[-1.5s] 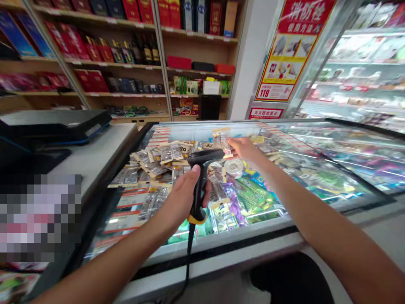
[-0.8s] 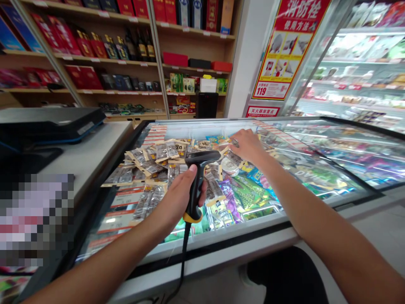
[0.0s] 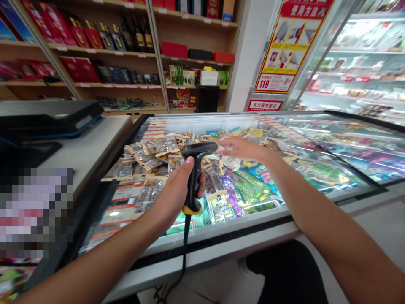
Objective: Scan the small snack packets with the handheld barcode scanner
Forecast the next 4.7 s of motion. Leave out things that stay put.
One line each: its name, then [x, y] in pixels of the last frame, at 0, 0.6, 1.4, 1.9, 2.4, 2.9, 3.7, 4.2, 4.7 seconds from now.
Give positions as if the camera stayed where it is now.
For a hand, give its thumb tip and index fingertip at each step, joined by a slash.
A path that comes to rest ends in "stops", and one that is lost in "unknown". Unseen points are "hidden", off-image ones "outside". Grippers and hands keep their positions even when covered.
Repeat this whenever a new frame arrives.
black and yellow barcode scanner: [195, 175] [195, 175] [197, 176] [194, 172] [186, 168] [185, 168] [187, 169] [205, 184] [204, 182]
small clear snack packet with tan edges: [224, 149] [233, 153] [236, 145] hidden hidden hidden hidden hidden hidden
small clear snack packet with tan edges: hidden hidden hidden [210, 160] [215, 146] [239, 137] hidden hidden hidden
small clear snack packet with tan edges: [213, 182] [213, 182] [213, 182] [213, 182] [213, 182] [213, 182] [217, 179] [230, 147] [237, 142]
left hand: [196, 156]/[203, 177] [196, 156]/[203, 178] [201, 157]/[205, 176] [197, 155]/[201, 172] [180, 151]/[195, 165] [180, 152]/[192, 166] [184, 151]/[198, 166] [213, 170]/[214, 193] [209, 167]/[214, 191]
right hand: [220, 153]/[217, 147] [233, 151]/[235, 152] [236, 143]/[238, 145] [202, 171]/[199, 164] [214, 151]/[211, 144] [241, 136]/[242, 132] [217, 187]/[211, 168] [224, 152]/[223, 139] [233, 138]/[235, 127]

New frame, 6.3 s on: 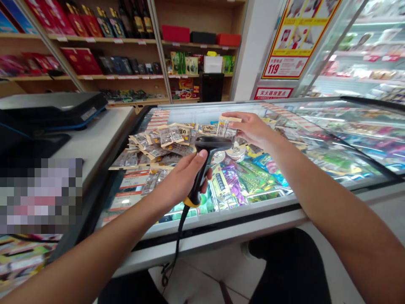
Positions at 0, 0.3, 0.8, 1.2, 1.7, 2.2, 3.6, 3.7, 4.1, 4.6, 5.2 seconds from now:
black and yellow barcode scanner: [202, 167] [204, 171] [203, 168] [194, 158] [163, 142] [175, 147] [186, 155] [185, 154] stops
small clear snack packet with tan edges: [228, 128] [228, 131] [258, 129] [267, 129] hidden hidden hidden hidden hidden hidden hidden
small clear snack packet with tan edges: hidden hidden hidden hidden [195, 174] [228, 129] hidden hidden hidden hidden hidden
small clear snack packet with tan edges: hidden hidden hidden hidden hidden hidden [201, 171] [201, 171] [201, 171] [202, 171] [206, 154]
left hand: [210, 149]/[208, 170] [214, 153]/[210, 173] [210, 149]/[209, 170] [196, 140]/[202, 159] [150, 124]/[167, 135] [168, 128]/[181, 145] [185, 136]/[196, 151] [183, 135]/[195, 148] [184, 134]/[195, 149] [180, 131]/[192, 146] [182, 133]/[190, 149]
right hand: [227, 126]/[222, 116] [226, 128]/[222, 118] [257, 115]/[256, 109] [264, 113]/[266, 112] [190, 192]/[185, 168] [222, 124]/[220, 124] [226, 138]/[228, 134] [229, 149]/[230, 138] [235, 159]/[230, 159] [198, 184]/[187, 169] [215, 159]/[200, 143]

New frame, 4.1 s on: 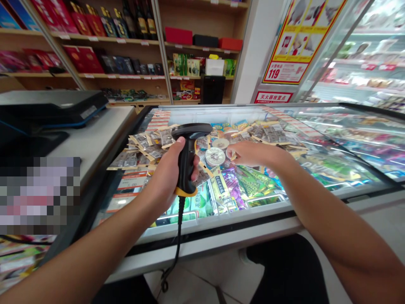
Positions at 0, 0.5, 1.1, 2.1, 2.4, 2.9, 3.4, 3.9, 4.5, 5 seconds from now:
black and yellow barcode scanner: [187, 157] [185, 154] [185, 155] [196, 160] [186, 148] [185, 149] [190, 155] [202, 167] [190, 156] [190, 156]
small clear snack packet with tan edges: [202, 174] [204, 174] [208, 156] [227, 138] hidden hidden hidden hidden hidden hidden
small clear snack packet with tan edges: hidden hidden hidden hidden hidden [206, 149] [229, 148] [232, 132] hidden hidden
left hand: [187, 136]/[197, 151] [182, 133]/[194, 148] [184, 135]/[192, 151] [200, 146]/[202, 163] [189, 131]/[193, 149] [186, 129]/[195, 146] [192, 136]/[197, 154] [209, 150]/[207, 169] [188, 136]/[199, 153] [188, 136]/[197, 156]
right hand: [236, 162]/[231, 162] [198, 187]/[187, 171] [216, 162]/[201, 145] [233, 142]/[231, 146] [221, 147]/[213, 142] [203, 152]/[208, 148] [221, 142]/[221, 142] [227, 130]/[228, 127] [235, 132]/[231, 123] [223, 126]/[223, 128]

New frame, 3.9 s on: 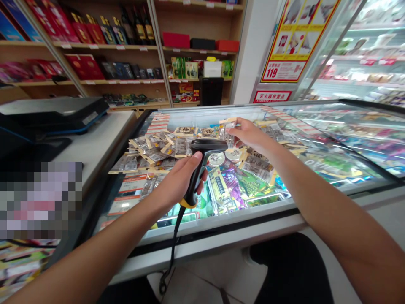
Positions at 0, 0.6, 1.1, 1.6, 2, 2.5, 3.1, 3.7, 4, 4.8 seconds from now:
black and yellow barcode scanner: [199, 169] [187, 158] [187, 158] [192, 159] [189, 159] [187, 158] [186, 156] [189, 161] stops
small clear snack packet with tan edges: hidden hidden [219, 131] [224, 132] [228, 129] [266, 117] hidden hidden hidden hidden
small clear snack packet with tan edges: hidden hidden hidden hidden hidden hidden [206, 145] [232, 141] [236, 141] hidden
left hand: [205, 152]/[204, 171] [184, 139]/[196, 155] [185, 139]/[194, 158] [192, 144]/[198, 161] [191, 141]/[195, 160] [187, 139]/[195, 157] [183, 136]/[192, 157] [188, 140]/[198, 162] [188, 140]/[200, 168] [189, 140]/[200, 161]
right hand: [224, 131]/[226, 129] [233, 132]/[229, 124] [220, 128]/[220, 129] [227, 124]/[233, 128] [233, 120]/[235, 123] [261, 117]/[258, 113] [200, 152]/[204, 144] [225, 128]/[228, 132] [226, 127]/[232, 132] unknown

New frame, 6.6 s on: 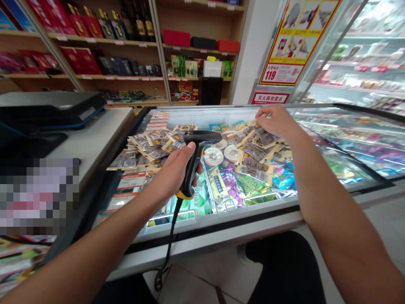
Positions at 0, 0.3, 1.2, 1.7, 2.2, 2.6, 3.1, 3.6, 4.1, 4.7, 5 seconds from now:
black and yellow barcode scanner: [193, 161] [191, 160] [185, 154] [193, 164] [185, 152] [183, 152] [194, 160] [192, 157] [180, 150] [172, 149] [176, 151]
small clear snack packet with tan edges: hidden hidden [208, 143] [216, 133] hidden hidden hidden hidden hidden hidden hidden
small clear snack packet with tan edges: hidden hidden hidden hidden hidden [199, 152] [217, 126] [227, 126] hidden hidden hidden
small clear snack packet with tan edges: hidden hidden hidden hidden hidden hidden hidden hidden hidden [202, 130] [212, 126]
left hand: [197, 141]/[200, 162] [194, 139]/[198, 160] [182, 136]/[192, 154] [201, 148]/[199, 168] [187, 133]/[191, 155] [184, 131]/[189, 154] [198, 142]/[200, 165] [194, 138]/[198, 159] [176, 130]/[186, 152] [164, 137]/[175, 147] [168, 136]/[179, 148]
right hand: [257, 120]/[256, 123] [245, 129]/[241, 122] [206, 151]/[207, 136] [217, 140]/[213, 124] [229, 142]/[218, 138] [194, 159]/[193, 148] [218, 130]/[219, 127] [231, 123]/[230, 120] [213, 140]/[211, 134] [199, 139]/[205, 130] [210, 135]/[215, 125]

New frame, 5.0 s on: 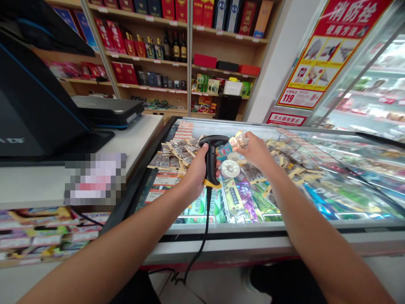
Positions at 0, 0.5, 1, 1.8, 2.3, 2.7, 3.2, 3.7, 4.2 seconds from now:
black and yellow barcode scanner: [211, 159] [209, 155] [201, 150] [195, 146] [207, 149] [206, 147] [191, 136] [192, 139] [202, 148]
small clear snack packet with tan edges: [238, 141] [262, 144] hidden hidden hidden hidden hidden hidden hidden
small clear snack packet with tan edges: hidden hidden hidden [223, 126] [240, 134] [248, 135] hidden hidden hidden
small clear snack packet with tan edges: hidden hidden hidden hidden hidden hidden [207, 163] [209, 171] [219, 151]
left hand: [207, 145]/[216, 156] [204, 141]/[214, 154] [195, 138]/[207, 147] [185, 135]/[199, 143] [204, 131]/[213, 148] [202, 130]/[214, 146] [185, 116]/[198, 129] [188, 119]/[198, 132] [199, 132]/[210, 144]
right hand: [235, 148]/[241, 140] [256, 148]/[261, 144] [237, 144]/[239, 134] [227, 129]/[221, 128] [245, 135]/[236, 133] [251, 140]/[248, 138] [209, 167]/[207, 155] [210, 184]/[205, 162] [221, 148]/[223, 146]

